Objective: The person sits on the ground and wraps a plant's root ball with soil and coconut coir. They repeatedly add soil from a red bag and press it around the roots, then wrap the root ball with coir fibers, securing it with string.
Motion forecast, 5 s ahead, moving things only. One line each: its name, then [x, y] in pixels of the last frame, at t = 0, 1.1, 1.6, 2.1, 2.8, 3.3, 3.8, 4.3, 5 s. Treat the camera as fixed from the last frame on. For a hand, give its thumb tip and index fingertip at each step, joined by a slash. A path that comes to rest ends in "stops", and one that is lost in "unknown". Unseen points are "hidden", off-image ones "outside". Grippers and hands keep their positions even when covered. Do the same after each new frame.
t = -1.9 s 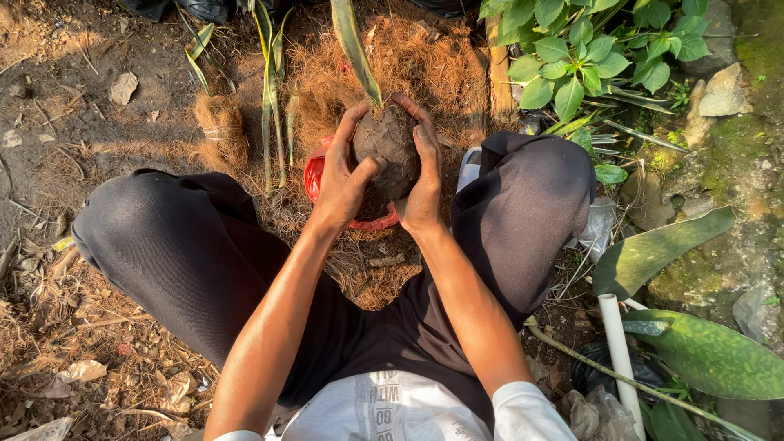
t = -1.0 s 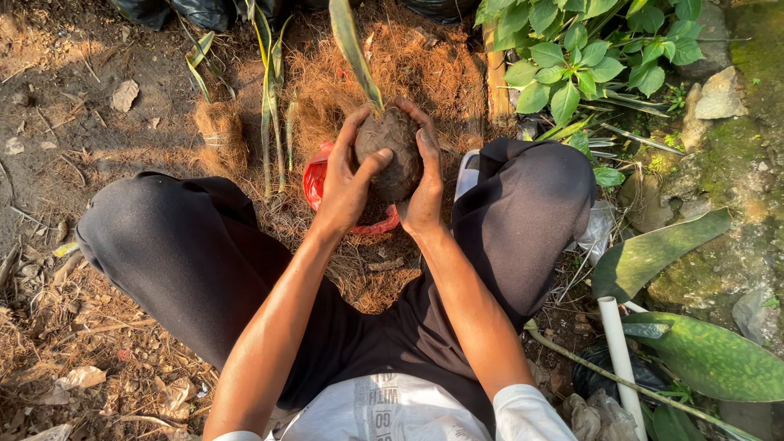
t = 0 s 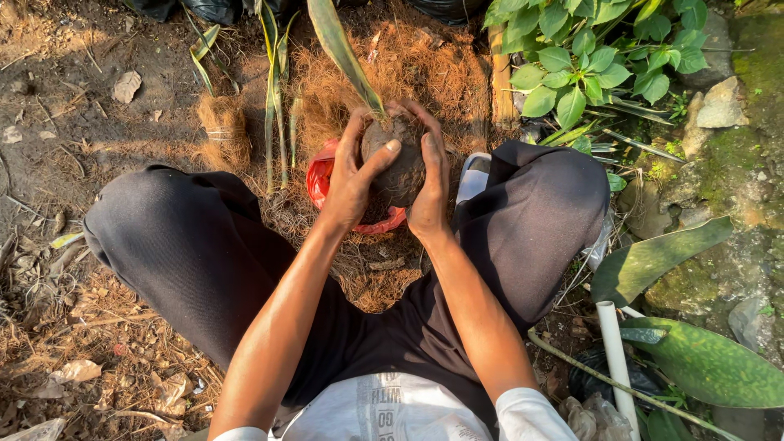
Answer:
snake plant with soil root ball: [392, 157] [393, 172] stops
left hand: [393, 150]/[385, 112] [379, 142]/[389, 128] [381, 144]/[386, 130] [390, 151]/[385, 121] [374, 146]/[381, 131] [374, 145]/[380, 118] [376, 146]/[385, 133] stops
right hand: [429, 139]/[407, 106] [419, 157]/[398, 141] [421, 164]/[404, 137] [429, 167]/[416, 125] [416, 171]/[402, 138] [409, 173]/[395, 142] [410, 175]/[394, 138] [413, 172]/[394, 142] [426, 174]/[395, 140]

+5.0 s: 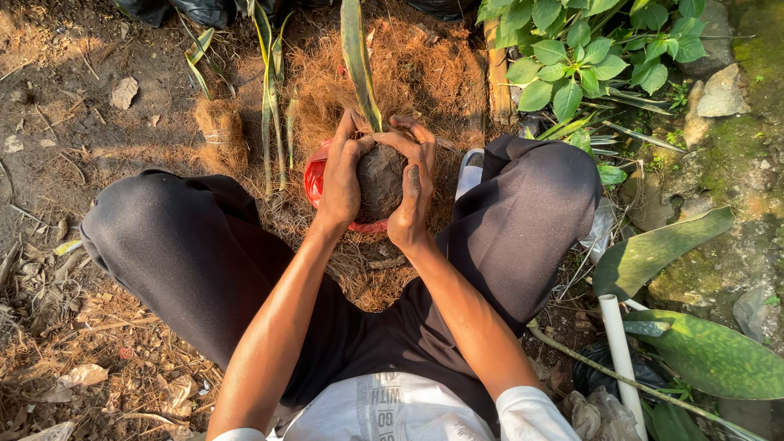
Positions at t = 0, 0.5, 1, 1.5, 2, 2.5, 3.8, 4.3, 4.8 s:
snake plant with soil root ball: [381, 173] [378, 171] [377, 170] [358, 152] [356, 154] [357, 157] [363, 155] [359, 153] [332, 156]
left hand: [362, 142]/[373, 124] [359, 138]/[370, 132] [394, 145]/[384, 132] [316, 118]/[344, 114] [316, 120]/[339, 113] [319, 122]/[341, 116] [322, 117]/[343, 122] [315, 120]/[345, 114] [286, 127]/[325, 123]
right hand: [414, 170]/[382, 136] [403, 168]/[391, 130] [410, 152]/[395, 130] [414, 140]/[376, 108] [369, 153]/[360, 114] [383, 143]/[365, 112] [369, 160]/[373, 115] [347, 184]/[363, 110] [351, 159]/[360, 101]

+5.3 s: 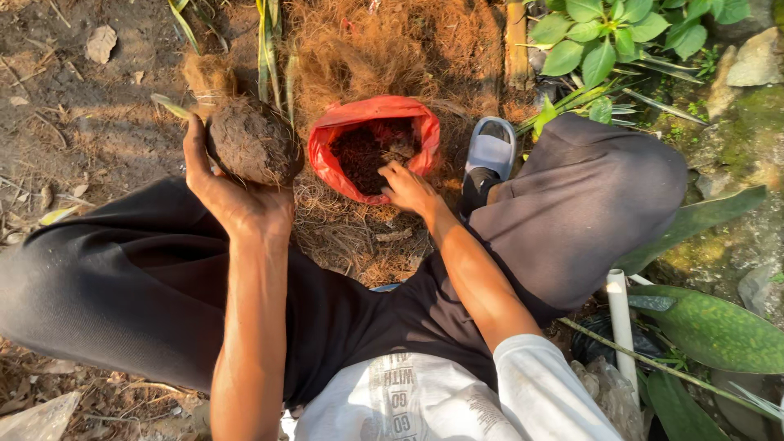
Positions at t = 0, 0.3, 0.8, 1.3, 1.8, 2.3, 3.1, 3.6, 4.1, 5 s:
snake plant with soil root ball: [252, 143] [243, 154] [243, 155] [260, 152] [298, 146] [325, 142] [350, 117] [373, 132] [366, 136] [359, 137]
handful of dark soil: hidden hidden hidden [395, 151] [391, 131] hidden hidden hidden hidden hidden
left hand: [182, 121]/[218, 94] [173, 137]/[220, 112] [177, 140]/[218, 117] [197, 137]/[239, 118] [226, 128]/[271, 106] [289, 115]/[296, 106] [288, 96]/[330, 73] [332, 101]/[358, 92] [319, 108]/[348, 97] [315, 107]/[341, 97]
right hand: [386, 190]/[382, 174] [382, 178]/[377, 165] [376, 180]/[371, 171] [390, 132]/[396, 142] [402, 105]/[383, 105] [354, 132]/[339, 88] [412, 96]/[370, 63] [421, 116]/[384, 92] [420, 136]/[364, 108] [373, 150]/[351, 112]

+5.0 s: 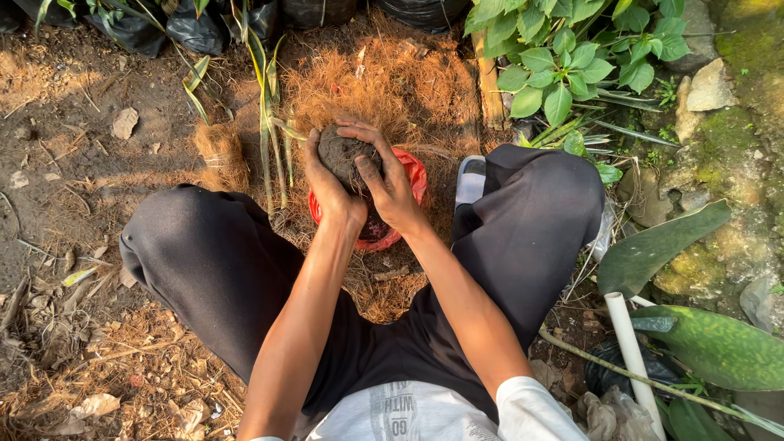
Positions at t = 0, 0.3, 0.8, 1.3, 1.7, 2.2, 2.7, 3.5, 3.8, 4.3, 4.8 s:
left hand: [312, 137]/[333, 129] [314, 139]/[335, 133] [310, 136]/[337, 122] [305, 140]/[335, 125] [306, 143]/[337, 132] [299, 147]/[324, 135] [308, 144]/[334, 132] stops
right hand: [357, 160]/[340, 135] [345, 176]/[341, 139] [339, 179]/[340, 130] [337, 192]/[329, 138] [350, 181]/[327, 153] [352, 182]/[335, 142] [346, 191]/[339, 144] [343, 181]/[346, 142] [364, 173]/[347, 139] [371, 159]/[353, 129] [365, 166]/[351, 130]

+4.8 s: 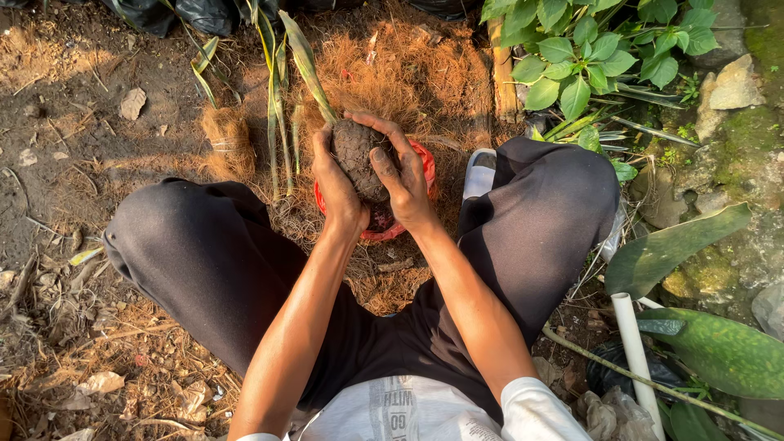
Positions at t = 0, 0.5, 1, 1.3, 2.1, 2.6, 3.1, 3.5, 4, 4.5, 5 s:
snake plant with soil root ball: [363, 158] [363, 157] [362, 159] [358, 158] [351, 160] [353, 160] [361, 162] [357, 149] [374, 135] [380, 137] [369, 140]
left hand: [318, 130]/[347, 123] [329, 124]/[352, 124] [322, 130]/[347, 125] [320, 131]/[346, 130] [311, 131]/[338, 126] [312, 128]/[337, 127] [329, 131]/[347, 128] [304, 125]/[346, 121] [404, 164]/[342, 113] [402, 163]/[361, 106] [376, 149]/[350, 108]
right hand: [371, 156]/[357, 119] [383, 142]/[366, 115] [359, 166]/[357, 122] [373, 150]/[358, 119] [361, 170]/[351, 121] [365, 153]/[352, 123] [378, 146]/[360, 114] [376, 158]/[363, 102] [431, 122]/[388, 93] [424, 128]/[394, 96] [415, 135]/[383, 97]

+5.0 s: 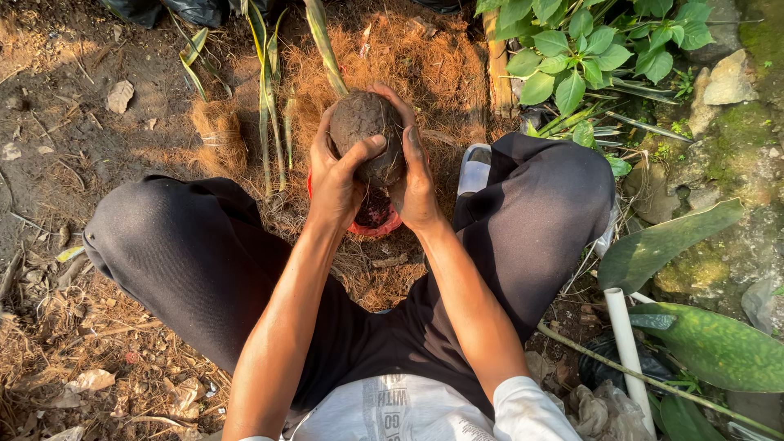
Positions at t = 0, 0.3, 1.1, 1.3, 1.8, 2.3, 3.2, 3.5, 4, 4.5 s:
snake plant with soil root ball: [368, 136] [365, 141] [352, 150] [355, 151] [358, 157] [356, 155] [367, 147] [366, 147] [349, 144] [375, 159]
left hand: [375, 146]/[349, 104] [344, 126]/[338, 106] [311, 110]/[350, 108] [309, 112]/[349, 109] [310, 118]/[354, 116] [312, 119]/[347, 115] [320, 125]/[324, 114] [321, 119]/[345, 122] [304, 123]/[335, 113] [345, 124]/[360, 129]
right hand: [415, 131]/[382, 92] [391, 145]/[379, 95] [327, 207]/[358, 104] [328, 206]/[364, 104] [338, 210]/[356, 113] [351, 157]/[352, 109] [363, 157]/[365, 103] [376, 141]/[365, 102] [333, 184]/[356, 102] [373, 141]/[370, 124]

